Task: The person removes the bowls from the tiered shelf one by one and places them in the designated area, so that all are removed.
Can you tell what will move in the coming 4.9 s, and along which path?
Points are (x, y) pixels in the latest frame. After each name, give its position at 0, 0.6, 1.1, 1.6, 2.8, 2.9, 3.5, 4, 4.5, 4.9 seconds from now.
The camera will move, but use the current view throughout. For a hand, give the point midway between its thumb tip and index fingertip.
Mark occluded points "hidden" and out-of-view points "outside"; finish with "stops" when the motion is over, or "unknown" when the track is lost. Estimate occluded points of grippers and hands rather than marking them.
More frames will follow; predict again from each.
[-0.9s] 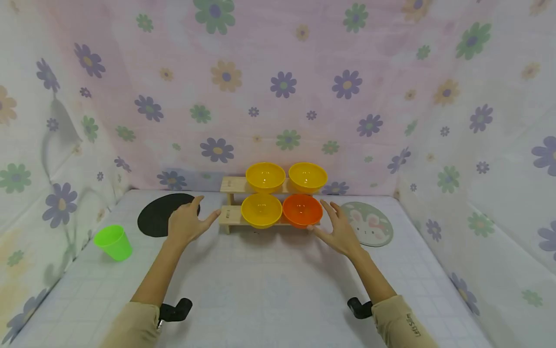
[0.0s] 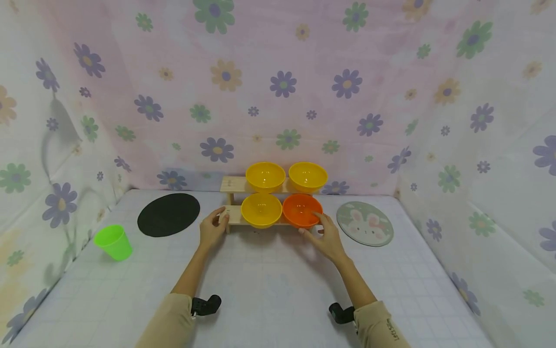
orange plastic bowl: (302, 210) (303, 216) (300, 237) (274, 257) (241, 263) stops
right hand: (312, 222) (316, 227) (313, 246) (288, 264) (255, 267) (254, 266) (281, 231) (277, 214) (273, 212) (276, 217)

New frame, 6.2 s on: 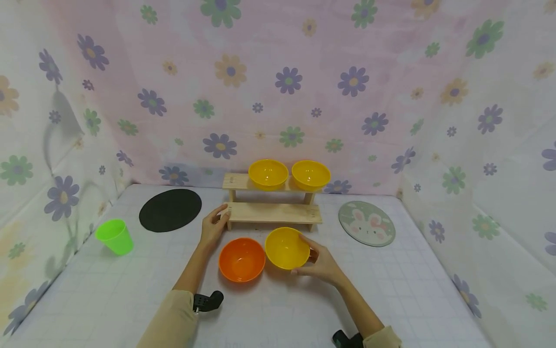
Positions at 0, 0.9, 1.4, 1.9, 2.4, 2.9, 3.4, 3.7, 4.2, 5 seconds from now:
yellow plastic bowl: (311, 175) (311, 175) (311, 175) (311, 175) (311, 175) (311, 175) (310, 175) (310, 175) (311, 175) (313, 195)
right hand: (300, 252) (301, 260) (301, 262) (308, 246) (331, 189) (324, 170) (317, 171) (320, 171) (320, 173) (323, 195)

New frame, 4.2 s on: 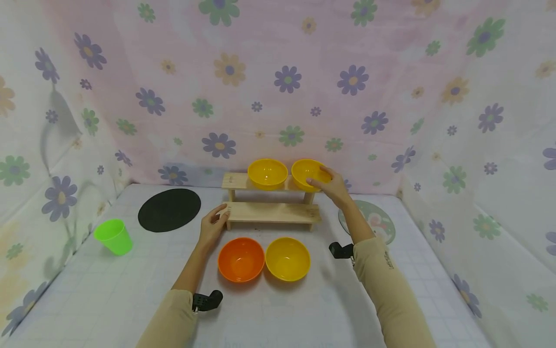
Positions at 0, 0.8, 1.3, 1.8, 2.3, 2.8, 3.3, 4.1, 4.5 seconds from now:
yellow plastic bowl: (311, 175) (313, 194) (320, 214) (332, 234) (336, 248) (333, 255) stops
right hand: (320, 173) (322, 194) (329, 214) (340, 234) (345, 249) (342, 256) (339, 257) (337, 235) (319, 208)

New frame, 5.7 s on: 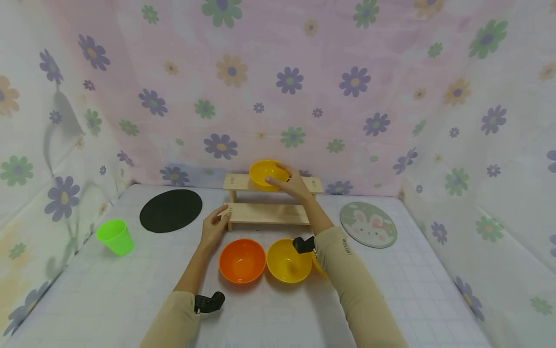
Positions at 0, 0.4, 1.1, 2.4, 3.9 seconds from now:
yellow plastic bowl: (269, 176) (270, 176) (276, 181) (325, 219) (378, 257)
right hand: (277, 171) (278, 171) (285, 178) (334, 219) (390, 257)

